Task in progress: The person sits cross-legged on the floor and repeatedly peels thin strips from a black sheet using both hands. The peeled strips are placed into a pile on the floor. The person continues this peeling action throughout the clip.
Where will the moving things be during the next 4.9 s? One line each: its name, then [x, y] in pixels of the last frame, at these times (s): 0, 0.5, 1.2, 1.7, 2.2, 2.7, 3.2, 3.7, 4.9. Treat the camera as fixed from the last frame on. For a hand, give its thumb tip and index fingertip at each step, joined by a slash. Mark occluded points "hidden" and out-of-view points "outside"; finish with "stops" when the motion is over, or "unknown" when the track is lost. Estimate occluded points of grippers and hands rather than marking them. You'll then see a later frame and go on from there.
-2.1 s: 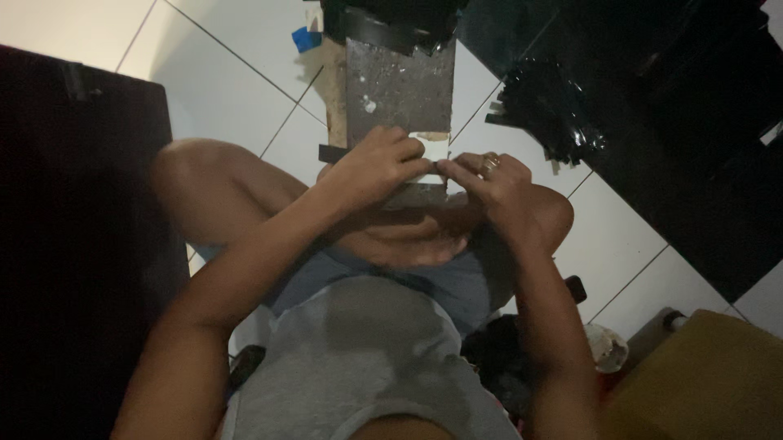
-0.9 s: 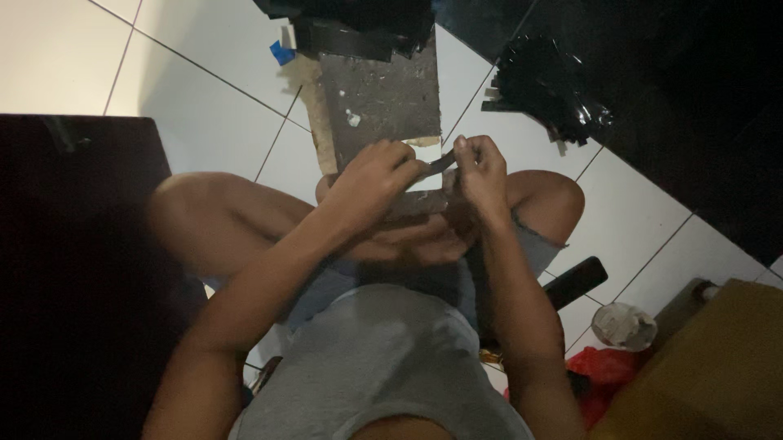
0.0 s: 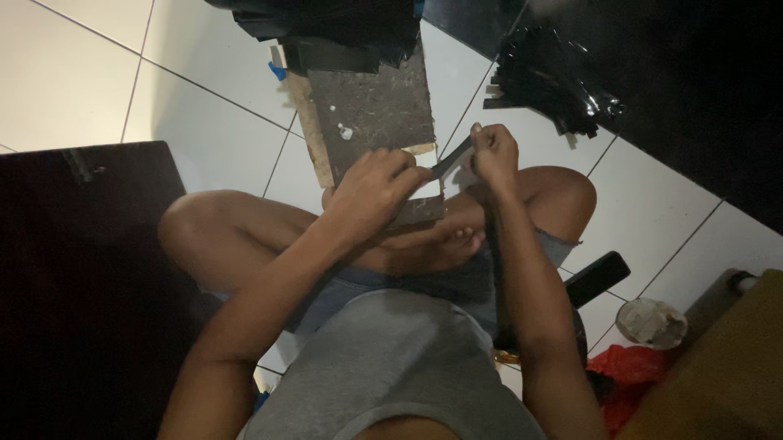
thin black strip: [440, 166] [446, 162] [390, 226] [359, 165] [355, 176] [361, 183] [420, 172] [424, 176] [436, 175]
left hand: [412, 190]/[427, 175] [417, 197]/[435, 173] [410, 156]/[419, 136] [395, 180]/[404, 153] [389, 188]/[406, 169] [398, 194]/[409, 170] [402, 201]/[411, 178] [400, 197]/[412, 180] [414, 194]/[420, 181]
right hand: [474, 124]/[477, 139] [488, 119]/[490, 129] [397, 260]/[409, 233] [423, 174]/[420, 158] [433, 177]/[423, 165] [447, 173]/[441, 158] [441, 149]/[440, 161] [446, 148]/[447, 160] [452, 127]/[459, 140]

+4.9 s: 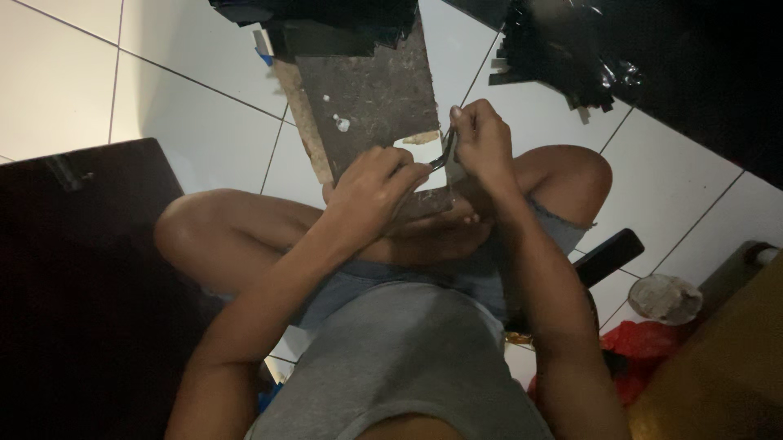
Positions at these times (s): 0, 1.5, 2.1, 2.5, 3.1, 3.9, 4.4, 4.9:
thin black strip: [440, 161] [448, 149] [471, 131] [526, 154] [637, 121] hidden hidden hidden
left hand: [418, 184]/[423, 171] [425, 183]/[438, 168] [424, 191]/[441, 170] [461, 182]/[462, 144] [378, 185]/[371, 179] [331, 41]/[328, 14] [336, 72]/[336, 38] [334, 64]/[337, 38]
right hand: [456, 110]/[463, 122] [459, 94]/[465, 105] [515, 78]/[514, 85] [597, 97]/[589, 111] [671, 79]/[665, 87] [617, 121]/[626, 112] [575, 160]/[578, 152] [511, 141]/[513, 131]

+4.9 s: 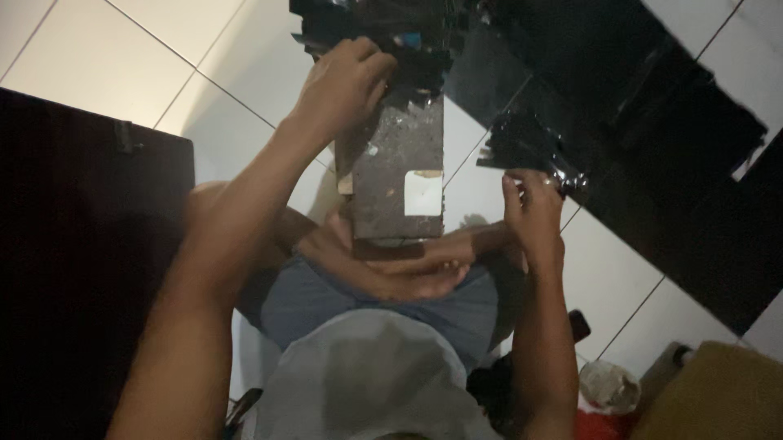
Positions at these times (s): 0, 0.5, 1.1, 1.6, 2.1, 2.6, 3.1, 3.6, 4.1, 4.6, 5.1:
thin black strip: [379, 71] [396, 174] [387, 175] [386, 173] [388, 174] [408, 180] [436, 184] [446, 185] [450, 185] [454, 182] [499, 171]
left hand: [384, 78]/[393, 58] [405, 177]/[414, 162] [421, 183]/[426, 172] [421, 184]/[426, 177] [415, 186]/[427, 176] [433, 185]/[439, 175] [420, 201]/[430, 183] [423, 193]/[436, 182] [426, 193]/[441, 181] [432, 207]/[449, 180] [435, 194]/[451, 176]
right hand: [506, 179]/[509, 172] [446, 181]/[446, 161] [444, 181]/[443, 170] [450, 185]/[449, 177] [458, 192]/[449, 181] [456, 167]/[456, 173] [463, 162]/[460, 172] [469, 159]/[468, 171] [476, 150]/[477, 163] [477, 153]/[477, 166] [575, 155]/[574, 157]

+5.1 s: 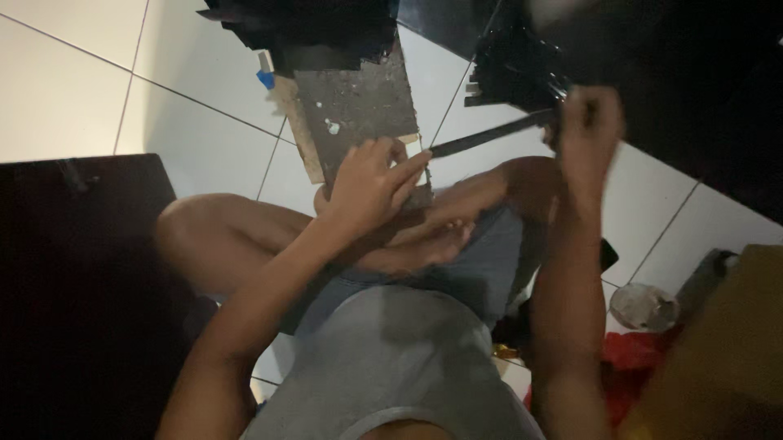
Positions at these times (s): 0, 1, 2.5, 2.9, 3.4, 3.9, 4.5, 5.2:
thin black strip: [487, 136] [356, 168] [414, 166] [420, 169] [427, 167] [431, 167] [432, 170] [436, 162]
left hand: [420, 176]/[433, 153] [395, 176]/[402, 160] [393, 182]/[405, 171] [401, 183]/[410, 172] [408, 182]/[416, 171] [411, 182]/[417, 172] [413, 185]/[419, 175] [411, 188]/[428, 171]
right hand: [572, 99]/[572, 102] [418, 170]/[416, 154] [438, 145]/[438, 156] [440, 143]/[443, 153] [447, 137]/[450, 149] [447, 129]/[452, 143] [451, 127]/[456, 141] [451, 119]/[456, 132]

